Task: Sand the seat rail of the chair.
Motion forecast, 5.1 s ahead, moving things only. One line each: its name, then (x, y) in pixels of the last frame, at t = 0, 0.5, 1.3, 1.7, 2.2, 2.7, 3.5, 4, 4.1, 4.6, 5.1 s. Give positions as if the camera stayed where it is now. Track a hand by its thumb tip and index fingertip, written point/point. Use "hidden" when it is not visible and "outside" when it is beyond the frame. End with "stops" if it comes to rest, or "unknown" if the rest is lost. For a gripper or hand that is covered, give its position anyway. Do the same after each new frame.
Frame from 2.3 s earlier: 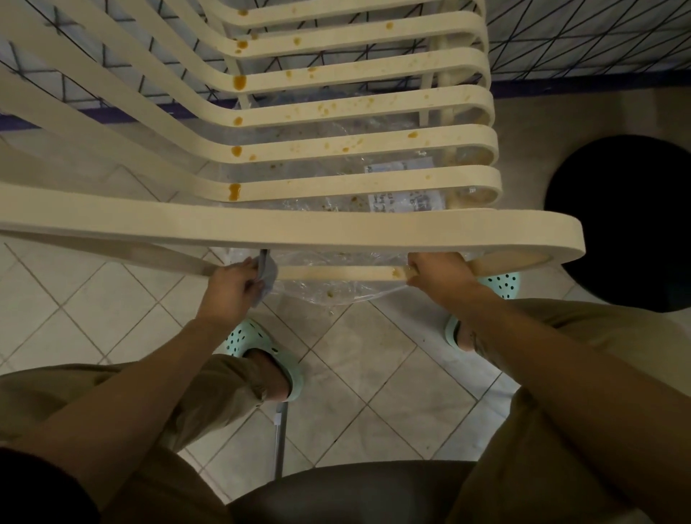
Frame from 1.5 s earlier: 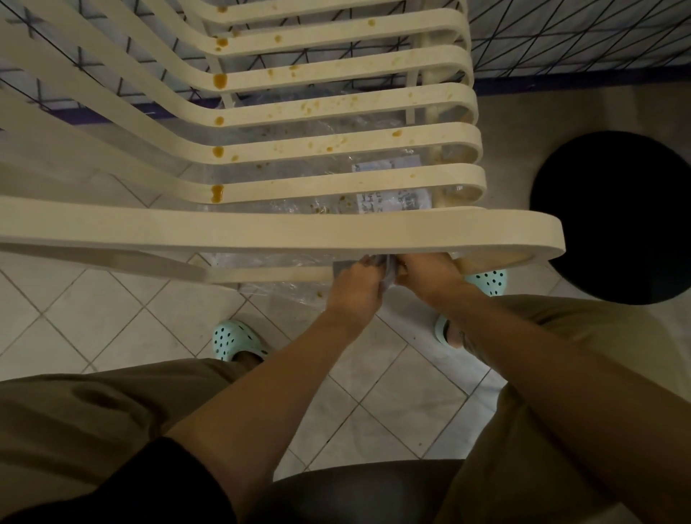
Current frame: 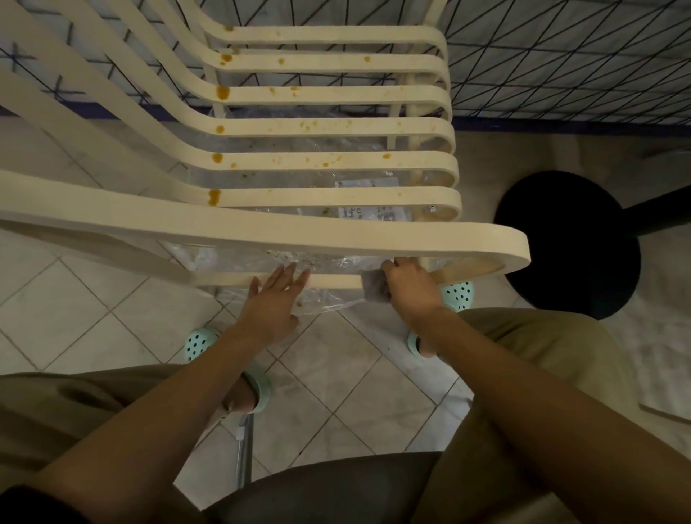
gray sanding cloth: (375, 285) (317, 285) (379, 294) (319, 284) (368, 283) (356, 282) (356, 286) (372, 283) (364, 283) (310, 283) (381, 287)
right hand: (395, 279)/(389, 270) (329, 293)/(325, 279) (389, 287)/(389, 281) (335, 286)/(331, 270) (383, 290)/(379, 274) (374, 292)/(370, 273) (377, 295)/(369, 274) (391, 295)/(388, 273) (382, 294)/(380, 273) (329, 288)/(325, 271) (401, 293)/(395, 275)

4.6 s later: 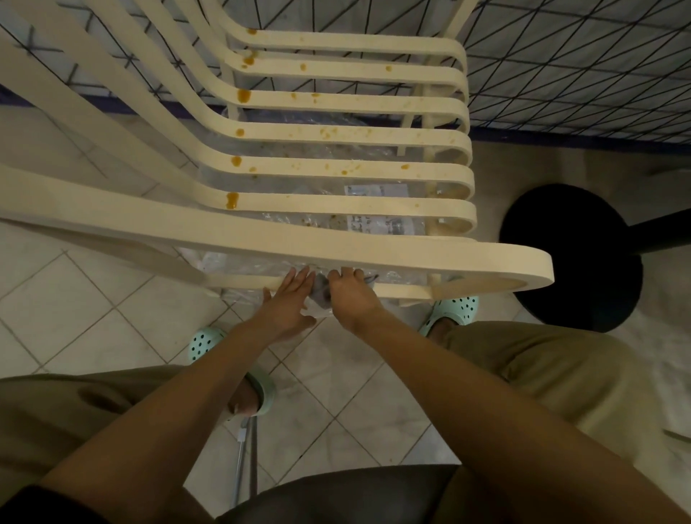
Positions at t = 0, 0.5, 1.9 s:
gray sanding cloth: (322, 288) (392, 296) (392, 307)
right hand: (341, 295)/(337, 277) (412, 303)/(406, 284) (405, 314)/(399, 296)

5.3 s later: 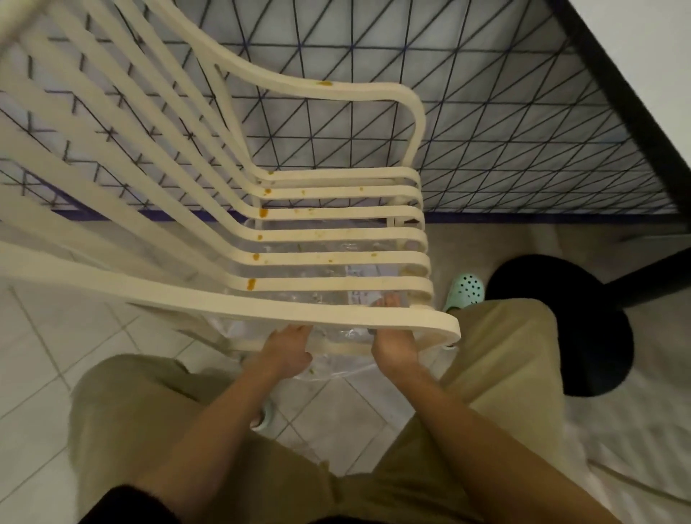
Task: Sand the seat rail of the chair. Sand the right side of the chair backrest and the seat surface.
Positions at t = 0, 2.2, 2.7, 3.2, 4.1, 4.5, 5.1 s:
gray sanding cloth: (379, 305) hidden hidden (243, 344) outside outside (13, 211)

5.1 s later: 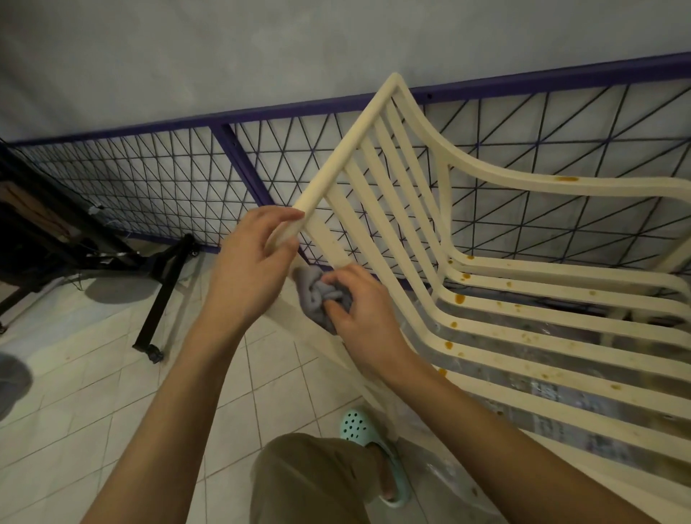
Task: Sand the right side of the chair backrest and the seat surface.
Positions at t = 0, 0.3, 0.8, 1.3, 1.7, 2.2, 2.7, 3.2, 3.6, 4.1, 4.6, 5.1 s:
gray sanding cloth: (321, 296) (324, 298) (365, 338) (395, 373) (420, 406) (486, 427) (569, 447) (476, 420) (437, 375) (342, 221) (328, 253) (325, 247)
left hand: (295, 232)/(304, 211) (311, 263)/(313, 235) (330, 298)/(348, 275) (370, 320)/(359, 323) (377, 315)/(359, 325) (379, 313)/(361, 325) (382, 317)/(361, 326) (379, 312)/(368, 311) (390, 293)/(393, 294) (323, 178)/(330, 174) (328, 203)/(323, 163) (339, 188)/(324, 164)
right hand: (327, 296)/(318, 289) (329, 296)/(323, 286) (372, 341)/(364, 329) (405, 375)/(399, 371) (432, 416)/(427, 411) (498, 426)/(488, 431) (581, 455)/(580, 461) (483, 425)/(486, 433) (444, 370)/(437, 364) (354, 221)/(349, 211) (337, 255)/(324, 247) (323, 259)/(321, 244)

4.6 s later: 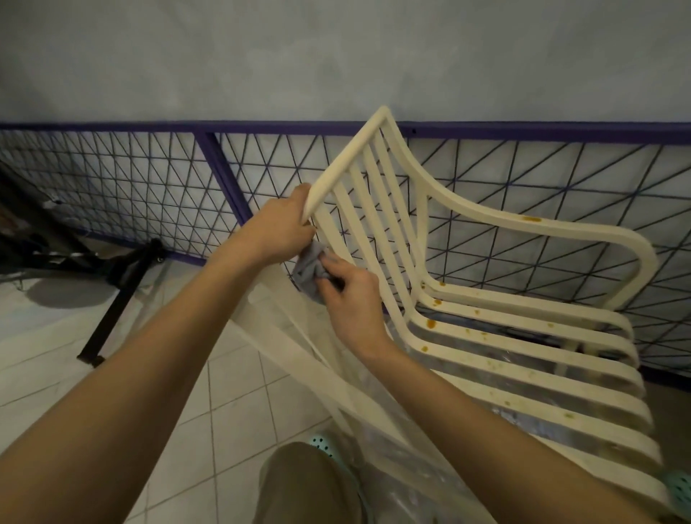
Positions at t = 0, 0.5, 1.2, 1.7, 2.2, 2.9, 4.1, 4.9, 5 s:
gray sanding cloth: (311, 271) (308, 264) (302, 262) (311, 276) (334, 301) (351, 329) (400, 392) stops
left hand: (315, 222)/(312, 183) (328, 208)/(314, 183) (332, 208)/(315, 186) (319, 229)/(324, 176) (325, 246)/(341, 239) (332, 299)/(338, 290) (350, 308)/(356, 306) stops
right hand: (320, 274)/(308, 265) (306, 277)/(304, 261) (298, 268)/(310, 241) (322, 280)/(318, 267) (336, 320)/(339, 286) (360, 339)/(352, 319) (410, 395)/(407, 396) (410, 394)/(401, 383) (414, 400)/(402, 387)

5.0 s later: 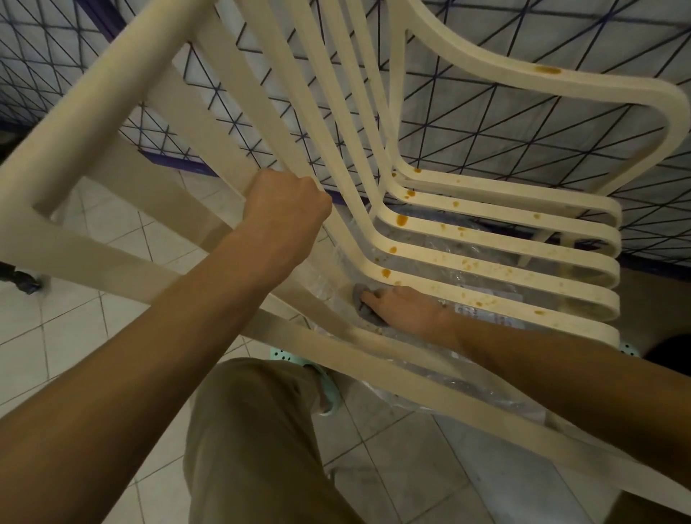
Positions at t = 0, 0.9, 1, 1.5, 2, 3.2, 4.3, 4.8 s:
gray sanding cloth: (366, 304) (369, 310) (374, 314) (438, 334) (544, 361) hidden (570, 366) (482, 343)
left hand: (298, 214)/(302, 208) (294, 220)/(300, 211) (295, 224)/(300, 216) (434, 316)/(436, 297) (448, 337)/(447, 338) (437, 330)/(435, 326) (485, 336)/(488, 333) (463, 349)/(464, 335)
right hand: (380, 306)/(366, 294) (392, 317)/(371, 297) (404, 330)/(383, 309) (477, 362)/(448, 334) (584, 390)/(545, 356) (445, 357)/(430, 342) (594, 386)/(571, 355) (512, 351)/(479, 329)

